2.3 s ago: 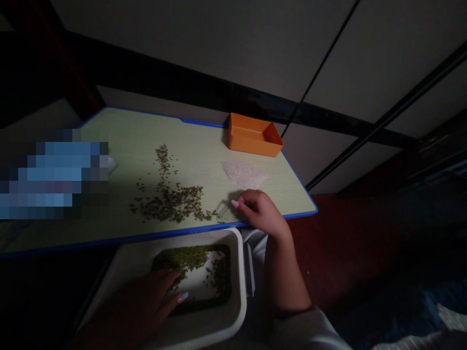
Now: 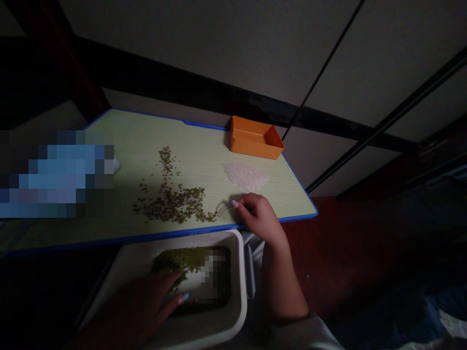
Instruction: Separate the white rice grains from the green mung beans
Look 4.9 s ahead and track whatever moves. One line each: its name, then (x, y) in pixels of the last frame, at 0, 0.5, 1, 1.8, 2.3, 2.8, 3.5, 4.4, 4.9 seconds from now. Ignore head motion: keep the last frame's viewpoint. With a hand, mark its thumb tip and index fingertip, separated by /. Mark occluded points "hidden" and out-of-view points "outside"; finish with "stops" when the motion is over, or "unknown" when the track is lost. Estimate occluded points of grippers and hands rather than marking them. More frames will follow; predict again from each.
left hand: (179, 294)/(184, 279) (179, 294)/(183, 280) (176, 294)/(182, 279) (163, 300)/(167, 280) (166, 300)/(170, 281) stops
right hand: (232, 204)/(241, 215) (230, 209)/(242, 220) (227, 208)/(239, 220) (222, 205)/(228, 218) (224, 206)/(228, 218) (222, 210)/(228, 222) (222, 210)/(229, 223) (219, 210)/(226, 223) (215, 213)/(222, 225)

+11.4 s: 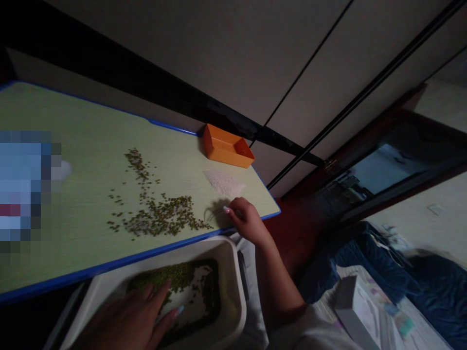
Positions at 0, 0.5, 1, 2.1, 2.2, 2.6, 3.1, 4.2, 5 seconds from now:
small clear plastic scoop: (214, 214) (218, 220) (218, 219) (217, 220) (218, 219) (215, 216) (215, 219) (215, 218) (214, 224)

